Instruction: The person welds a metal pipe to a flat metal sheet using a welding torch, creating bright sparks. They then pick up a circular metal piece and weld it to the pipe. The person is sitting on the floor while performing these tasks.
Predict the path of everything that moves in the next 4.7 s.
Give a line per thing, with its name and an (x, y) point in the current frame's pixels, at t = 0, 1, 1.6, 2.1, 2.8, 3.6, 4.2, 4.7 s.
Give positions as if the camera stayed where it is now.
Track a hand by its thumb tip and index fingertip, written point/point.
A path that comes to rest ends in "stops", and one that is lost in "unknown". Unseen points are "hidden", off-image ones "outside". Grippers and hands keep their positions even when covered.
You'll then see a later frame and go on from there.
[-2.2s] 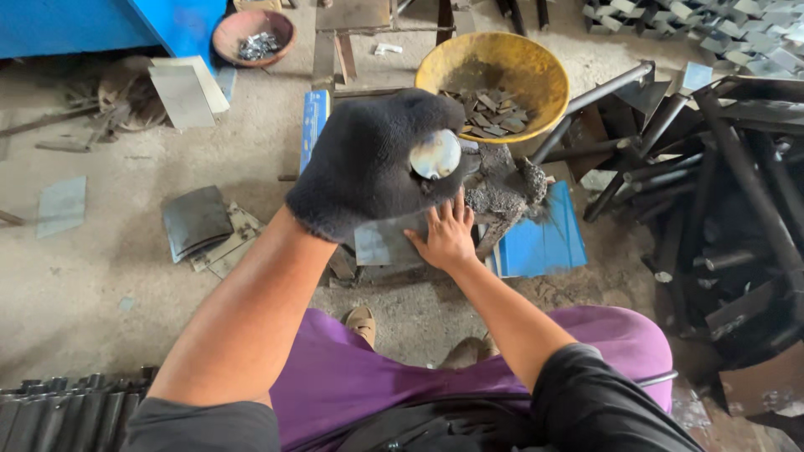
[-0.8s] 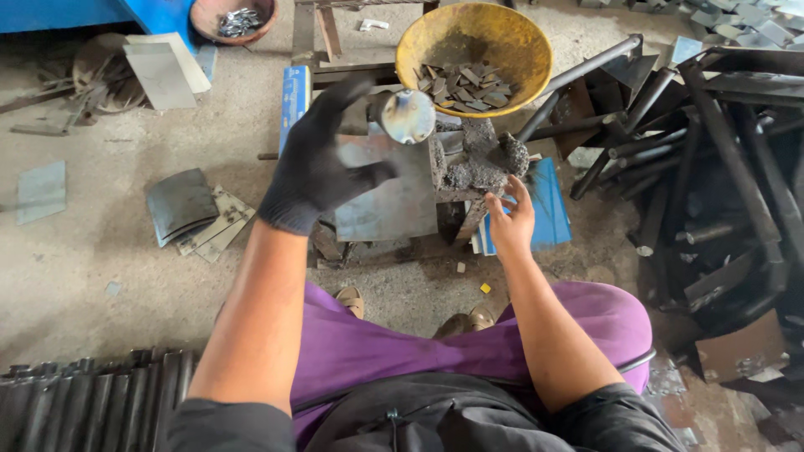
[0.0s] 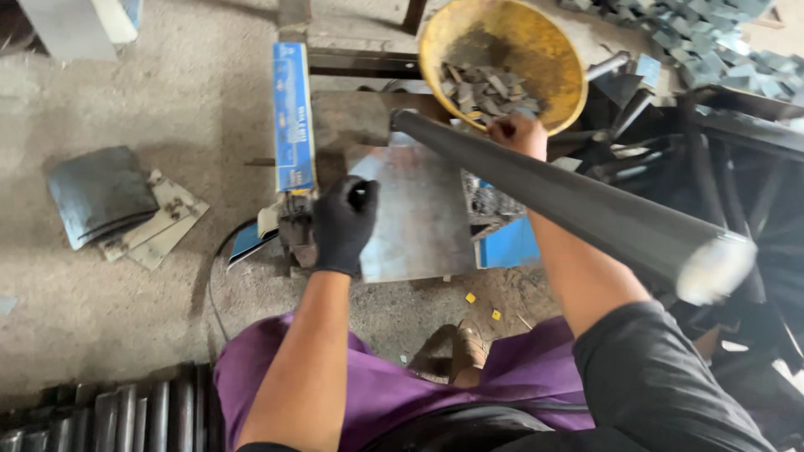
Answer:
small rectangular metal tab: hidden hidden hidden (483, 86) (463, 236) (357, 197) (345, 195) (351, 201)
black welding electrode holder with cable: hidden hidden hidden hidden hidden (581, 329) (663, 173) (500, 173)
left hand: (375, 182)/(364, 184) (388, 186)/(378, 187) (401, 194)/(391, 192) (409, 195)/(403, 193) (434, 235)/(439, 227) (360, 208)/(361, 204) (348, 207)/(348, 206) (356, 215)/(353, 212)
right hand: (490, 122)/(497, 121) (467, 110)/(471, 104) (480, 102)/(478, 94) (476, 97)/(482, 80) (471, 250)/(480, 217) (579, 301)/(568, 304) (691, 162)/(662, 161) (465, 208)/(519, 171)

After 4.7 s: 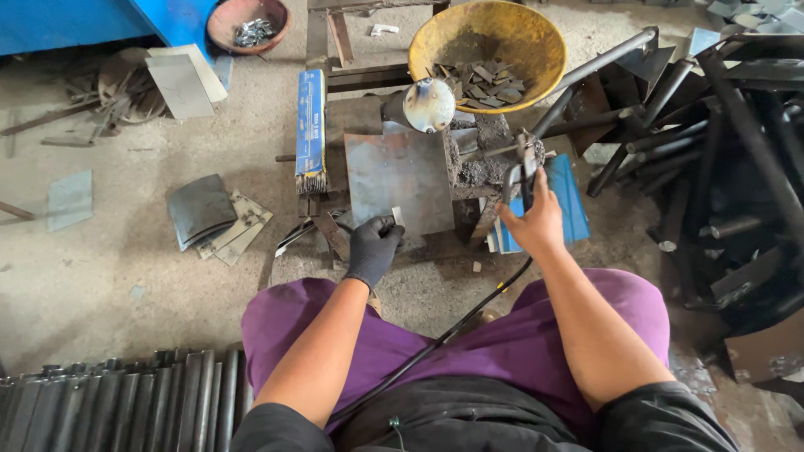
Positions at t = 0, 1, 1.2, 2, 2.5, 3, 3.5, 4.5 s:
small rectangular metal tab: (397, 216) hidden hidden (375, 130) (373, 131) hidden hidden hidden
black welding electrode holder with cable: (526, 173) (505, 183) (496, 185) (490, 208) (486, 213) (490, 193) (489, 189) (485, 200)
left hand: (402, 227)/(401, 225) (388, 139)/(380, 139) (382, 137)/(378, 127) (389, 143)/(383, 138) (386, 144)/(383, 141) (376, 147)/(379, 146) (395, 150)/(392, 145) (385, 143)/(372, 139)
right hand: (499, 210)/(547, 168) (520, 175)/(504, 186) (515, 176)/(497, 187) (504, 179)/(487, 185) (497, 183)/(482, 190) (500, 185)/(486, 198) (491, 188)/(488, 179) (491, 193)/(485, 197)

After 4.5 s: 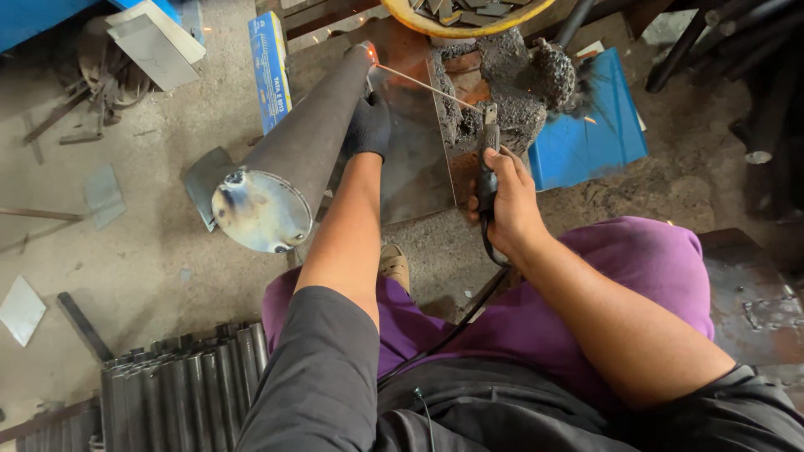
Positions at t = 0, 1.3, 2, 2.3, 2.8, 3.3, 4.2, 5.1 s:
dark steel pipe with round end cap: (310, 136) (310, 136) (310, 136) (310, 136) (310, 136) (310, 136) (282, 138) (288, 139)
black welding electrode holder with cable: (487, 161) (479, 163) (519, 140) (516, 139) (507, 159) (513, 102) (485, 111) (492, 110)
left hand: (373, 90)/(359, 87) (373, 94)/(352, 80) (368, 98)/(351, 84) (357, 103)/(337, 88) (371, 113)/(336, 94) (355, 100)/(317, 75) (357, 111)/(326, 84) (357, 113)/(332, 84)
right hand: (492, 153)/(488, 154) (487, 157)/(480, 170) (524, 134)/(516, 137) (524, 131)/(509, 144) (518, 134)/(506, 139) (504, 131)/(526, 95) (468, 157)/(501, 100) (476, 155)/(509, 105)

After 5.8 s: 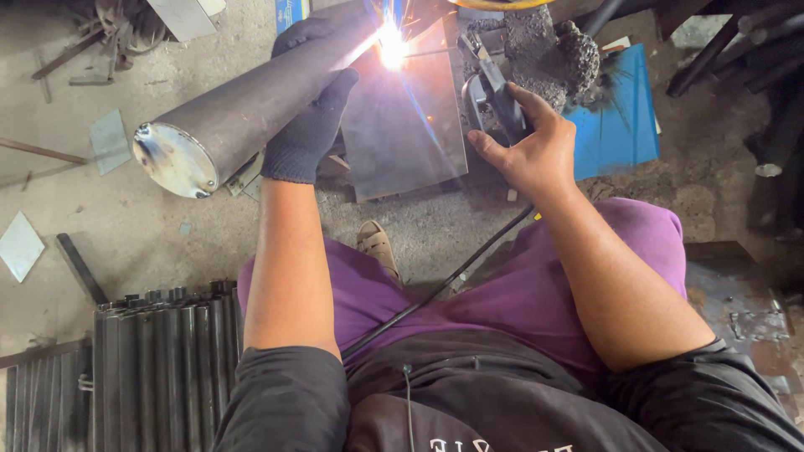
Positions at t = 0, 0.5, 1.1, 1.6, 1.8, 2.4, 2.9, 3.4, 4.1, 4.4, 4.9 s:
dark steel pipe with round end cap: (261, 95) (264, 93) (264, 97) (267, 97) (266, 97) (267, 96) (268, 92) (271, 91) (280, 97) (281, 99) (290, 102)
black welding electrode holder with cable: (495, 90) (484, 98) (482, 100) (481, 101) (481, 100) (483, 100) (485, 100) (484, 100) (489, 103) (489, 105) (503, 95)
left hand: (356, 76)/(325, 33) (359, 75)/(327, 36) (356, 82)/(334, 51) (356, 82)/(341, 61) (354, 80)/(343, 65) (359, 79)/(339, 56) (361, 78)/(345, 59) (362, 75)/(341, 45) (369, 72)/(343, 34) (375, 69)/(354, 39) (373, 77)/(350, 40)

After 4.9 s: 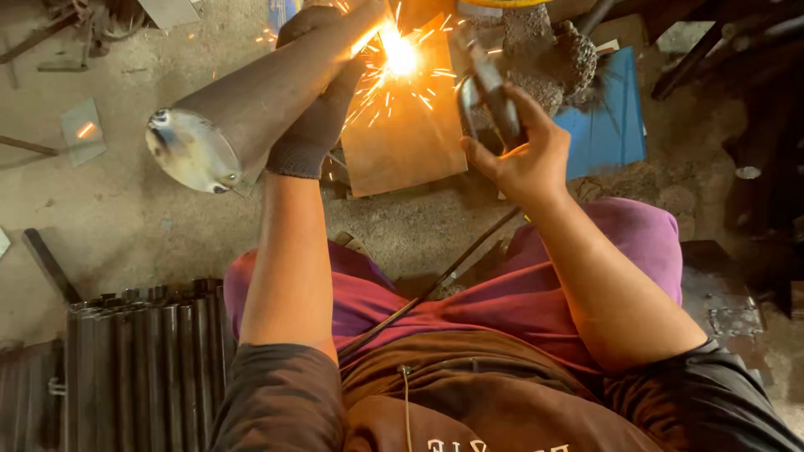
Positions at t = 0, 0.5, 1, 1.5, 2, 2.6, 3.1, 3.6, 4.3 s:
dark steel pipe with round end cap: (270, 88) (458, 18) outside outside stops
black welding electrode holder with cable: (490, 94) (496, 107) (415, 152) (409, 150) (408, 149) (412, 150) stops
left hand: (362, 67)/(341, 27) (362, 165)/(361, 172) (406, 177)/(406, 188) (417, 184)/(412, 202) (421, 182)/(415, 199) (424, 197)/(428, 201) (423, 202)/(427, 201) (419, 205)/(425, 203) (425, 201)/(426, 204)
right hand: (465, 142)/(508, 85) (503, 143)/(510, 97) (438, 179)/(429, 152) (433, 177)/(422, 149) (432, 178)/(423, 150) (435, 175)/(426, 149) stops

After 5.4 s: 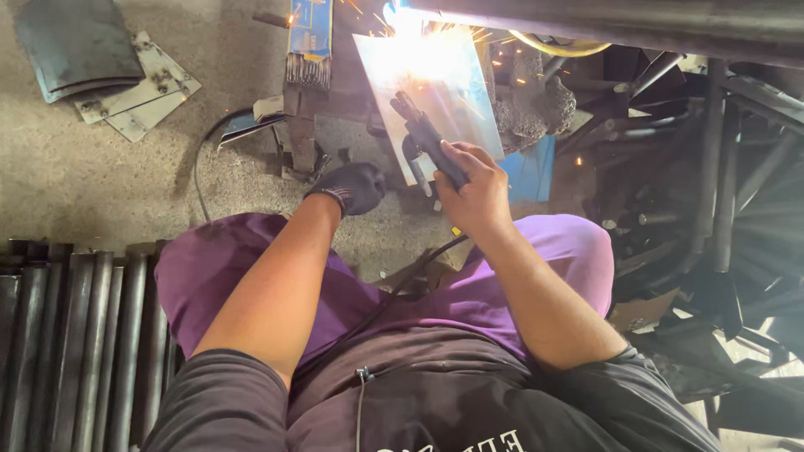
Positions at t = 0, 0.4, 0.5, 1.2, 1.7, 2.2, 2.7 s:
black welding electrode holder with cable: (426, 137) (415, 147) (416, 148) (424, 142) (427, 136) (428, 135) (551, 115)
left hand: (381, 184)/(377, 184) (380, 193)/(374, 189) (382, 193)/(376, 187) (375, 195)/(368, 195) (367, 197)/(361, 196) (364, 190)/(361, 192) (380, 107)/(371, 80)
right hand: (440, 173)/(444, 143) (441, 178)/(436, 156) (442, 180)/(437, 157) (446, 172)/(444, 149) (449, 166)/(447, 143) (447, 164)/(447, 141) (555, 146)/(572, 123)

